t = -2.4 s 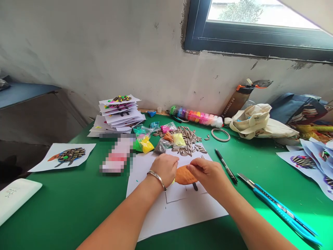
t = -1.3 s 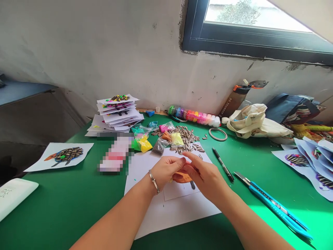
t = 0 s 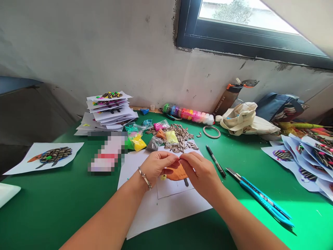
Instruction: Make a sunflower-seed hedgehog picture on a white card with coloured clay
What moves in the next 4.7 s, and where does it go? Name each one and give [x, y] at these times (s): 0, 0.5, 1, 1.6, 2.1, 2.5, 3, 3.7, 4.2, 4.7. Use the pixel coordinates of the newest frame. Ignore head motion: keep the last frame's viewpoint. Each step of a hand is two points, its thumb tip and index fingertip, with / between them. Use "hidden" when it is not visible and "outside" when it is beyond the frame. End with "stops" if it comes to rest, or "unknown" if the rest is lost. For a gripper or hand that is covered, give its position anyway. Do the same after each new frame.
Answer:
dark grey clay leg: [179, 160] hidden hidden hidden hidden hidden hidden hidden [178, 184] [179, 184]
left hand: [179, 155]/[178, 159] [171, 147]/[171, 152] [169, 148]/[170, 153] [169, 150]/[170, 157] [170, 152]/[171, 159] [170, 153]/[171, 160] [170, 154]/[171, 160] stops
right hand: [184, 161]/[179, 162] [185, 161]/[178, 159] [182, 160]/[179, 164] [181, 175]/[176, 179] [181, 183]/[176, 185] [182, 182]/[174, 183] [182, 185]/[176, 186] [183, 184]/[178, 187] [185, 190]/[183, 195] [190, 194]/[187, 201]

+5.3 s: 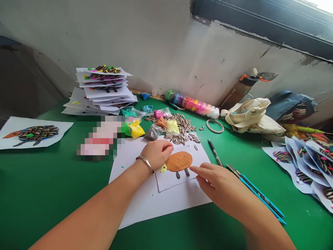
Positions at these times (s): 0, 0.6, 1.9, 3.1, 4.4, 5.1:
right hand: [200, 177]/[192, 179] [192, 187]/[182, 182] [183, 197]/[177, 181] [186, 191]/[180, 175] [186, 196]/[181, 183] [185, 197]/[179, 186]

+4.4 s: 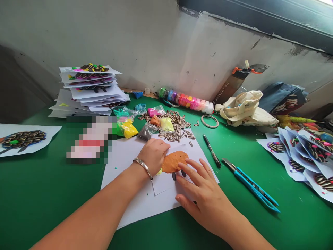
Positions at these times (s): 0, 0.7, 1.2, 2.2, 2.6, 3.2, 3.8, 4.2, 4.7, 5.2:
right hand: [180, 193]/[176, 181] [180, 195]/[174, 184] [175, 196]/[171, 184] [178, 196]/[172, 181] [187, 182]/[184, 173] [185, 174]/[188, 181] [182, 170]/[186, 177] [182, 169]/[188, 178] [185, 169]/[190, 178] [185, 174]/[191, 182]

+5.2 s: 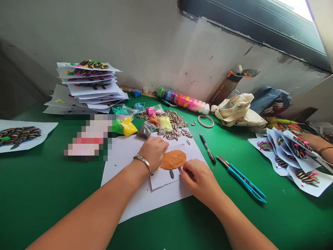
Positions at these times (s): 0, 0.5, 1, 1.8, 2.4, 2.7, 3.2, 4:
right hand: [183, 171]/[189, 177] [189, 174]/[178, 173] [191, 178]/[179, 177] [192, 177]/[179, 174] [184, 181]/[172, 171] [179, 183]/[171, 172] [177, 182]/[172, 165] [174, 176]/[173, 155]

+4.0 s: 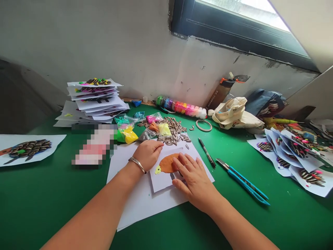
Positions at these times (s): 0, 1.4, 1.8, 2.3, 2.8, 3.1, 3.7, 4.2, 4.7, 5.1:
bag of magenta clay: [154, 118] [149, 118] [149, 120] [155, 137] [161, 141] [164, 144] [164, 144] [165, 143] [166, 144] [167, 148]
left hand: [161, 146]/[165, 145] [155, 142]/[161, 141] [156, 143]/[163, 143] [156, 133]/[158, 136] [163, 137]/[163, 141] [166, 142]/[165, 145] [167, 143]/[165, 145] [166, 141]/[164, 143] [168, 142]/[166, 144] [173, 147]/[168, 143]
right hand: [175, 181]/[173, 160] [155, 114]/[159, 114] [153, 113]/[152, 108] [165, 130]/[166, 122] [176, 148]/[176, 144] [177, 148]/[179, 152] [177, 150]/[177, 152] [177, 147]/[177, 144] [177, 147]/[175, 147] [176, 147]/[181, 155]

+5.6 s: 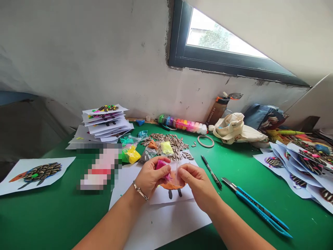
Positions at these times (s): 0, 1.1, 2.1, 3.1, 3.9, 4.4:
left hand: [173, 166]/[169, 162] [170, 162]/[165, 169] [174, 170]/[172, 169] [172, 162]/[170, 164] [167, 159]/[167, 165] [169, 161]/[168, 166]
right hand: [180, 170]/[179, 180] [175, 174]/[174, 182] [175, 172]/[175, 177] [180, 172]/[182, 177] [172, 175]/[166, 169] [172, 177]/[168, 167]

